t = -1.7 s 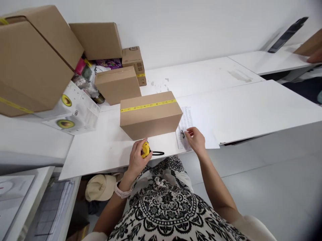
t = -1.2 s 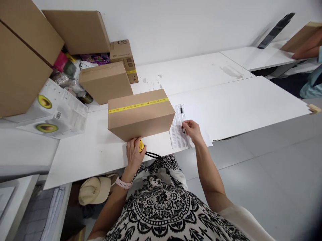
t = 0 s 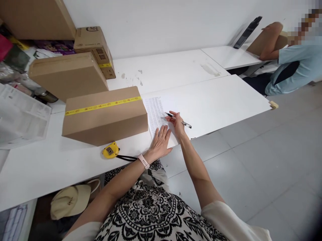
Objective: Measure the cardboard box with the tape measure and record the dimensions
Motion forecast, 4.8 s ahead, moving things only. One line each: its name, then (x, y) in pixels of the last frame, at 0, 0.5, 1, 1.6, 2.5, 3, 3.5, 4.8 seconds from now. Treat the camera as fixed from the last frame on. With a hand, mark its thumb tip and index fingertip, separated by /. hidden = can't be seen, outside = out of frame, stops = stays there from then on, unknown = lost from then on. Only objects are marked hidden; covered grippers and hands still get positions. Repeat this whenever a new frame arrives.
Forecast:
right hand: (177, 112)/(170, 115) (168, 118)/(172, 120) (169, 120)/(174, 123) stops

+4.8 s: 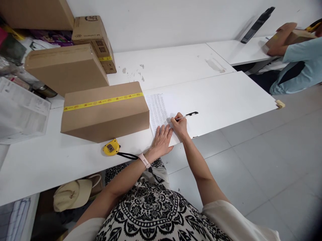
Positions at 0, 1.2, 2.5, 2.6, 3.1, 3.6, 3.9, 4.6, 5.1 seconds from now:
yellow tape measure: (111, 148) (111, 148) (121, 159) (119, 164) (87, 157) (86, 142) (89, 136) (74, 134) (80, 123)
cardboard box with yellow tape: (106, 112) (106, 112) (106, 112) (106, 112) (106, 112) (106, 112) (110, 113) (114, 130) (124, 125)
black and clear pen: (185, 116) (189, 117) (126, 169) stops
left hand: (173, 146)/(172, 129) (173, 146)/(172, 129) (114, 184)/(113, 161) (109, 188)/(111, 165) (83, 171)/(82, 154) (86, 152)/(82, 136) (90, 144)/(85, 132) (57, 145)/(69, 144) (68, 121)/(78, 128)
right hand: (173, 119)/(177, 121) (175, 116)/(178, 119) (113, 170)/(117, 165) (111, 172)/(120, 168) (159, 139)/(162, 138) (149, 117)/(151, 116) (148, 114)/(149, 115) (146, 108)/(149, 107) (144, 103)/(147, 103)

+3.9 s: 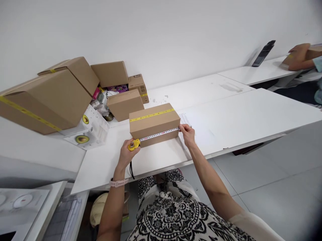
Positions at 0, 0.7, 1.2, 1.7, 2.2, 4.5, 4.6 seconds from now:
yellow tape measure: (134, 145) (130, 140) (131, 134) (127, 139) stops
cardboard box with yellow tape: (154, 125) (158, 135) (160, 135) (158, 136) stops
left hand: (139, 147)/(135, 140) (132, 139)/(134, 142) (134, 129)/(135, 135) (128, 133)/(131, 138) (131, 134)/(133, 137) (133, 139)/(133, 139) (133, 138)/(133, 139)
right hand: (180, 126)/(179, 128) (180, 119)/(181, 120) (176, 118)/(178, 118) stops

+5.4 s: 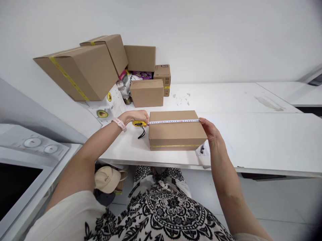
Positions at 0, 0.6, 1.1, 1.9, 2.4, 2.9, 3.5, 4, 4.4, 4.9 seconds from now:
yellow tape measure: (139, 123) (157, 174) (185, 171) (185, 167) (185, 167) (181, 161) (157, 165) (144, 153) (138, 140) (168, 155)
left hand: (147, 126)/(147, 126) (173, 166)/(176, 156) (192, 169)/(182, 145) (193, 163)/(181, 140) (194, 163)/(179, 140) (188, 155)/(182, 142) (163, 168)/(162, 164) (146, 147)/(143, 145) (140, 132)/(139, 130) (175, 145)/(171, 146)
right hand: (199, 121)/(200, 120) (199, 97)/(200, 96) (174, 110)/(177, 105) (177, 111)/(179, 109) (177, 112)/(179, 109) (175, 110)/(177, 108) (210, 153)/(209, 151) (197, 145)/(197, 139) (204, 128)/(208, 124) (186, 101)/(184, 96)

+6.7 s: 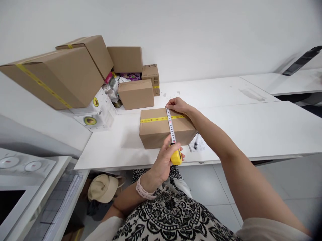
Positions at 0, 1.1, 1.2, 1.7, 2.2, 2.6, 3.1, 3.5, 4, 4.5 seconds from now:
yellow tape measure: (176, 156) (176, 153) (176, 152) (164, 160) (161, 164) (127, 143) stops
black and clear pen: (196, 143) (196, 143) (196, 143) (196, 143) (196, 143) (198, 137) (213, 136) (230, 133) (226, 130) (240, 109)
printed paper sheet: (201, 145) (201, 145) (201, 145) (201, 145) (201, 145) (201, 145) (209, 136) (210, 134) (206, 128) (209, 88)
left hand: (180, 142)/(175, 134) (179, 141)/(176, 133) (179, 141)/(175, 133) (171, 166)/(168, 146) (166, 169)/(158, 144) (133, 144)/(126, 133) (136, 143)/(134, 139) (190, 155)/(187, 147) (193, 154)/(190, 144) (151, 134)/(147, 125)
right hand: (165, 108)/(168, 109) (167, 108)/(168, 109) (166, 108)/(168, 109) (195, 121)/(196, 118) (179, 155)/(176, 151) (198, 137)/(199, 135) (209, 135)/(204, 133) (224, 133)/(224, 133) (221, 135)/(219, 132) (230, 106)/(234, 98)

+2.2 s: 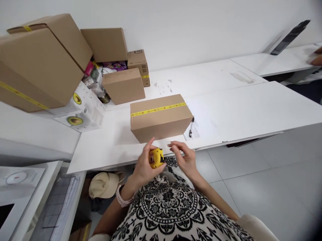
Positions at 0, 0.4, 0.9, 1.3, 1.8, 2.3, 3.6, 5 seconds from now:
yellow tape measure: (157, 158) (120, 140) (123, 140) (120, 141) stops
black and clear pen: (192, 127) (192, 126) (207, 122) (223, 118) (219, 116) (235, 92) (167, 96) (172, 91)
printed paper sheet: (200, 125) (200, 125) (204, 123) (204, 121) (200, 116) (202, 69) (149, 109) (149, 105)
left hand: (163, 161)/(152, 138) (127, 140)/(118, 130) (130, 139)/(127, 135) (185, 144)/(182, 136) (188, 143)/(185, 134) (143, 128)/(138, 119) (162, 130)/(163, 120) (160, 125)/(162, 116)
right hand: (175, 146)/(172, 143) (192, 125)/(193, 124) (203, 122)/(198, 120) (217, 119)/(216, 118) (214, 120)/(213, 118) (223, 90)/(227, 81) (161, 88)/(160, 98) (159, 107)/(165, 107)

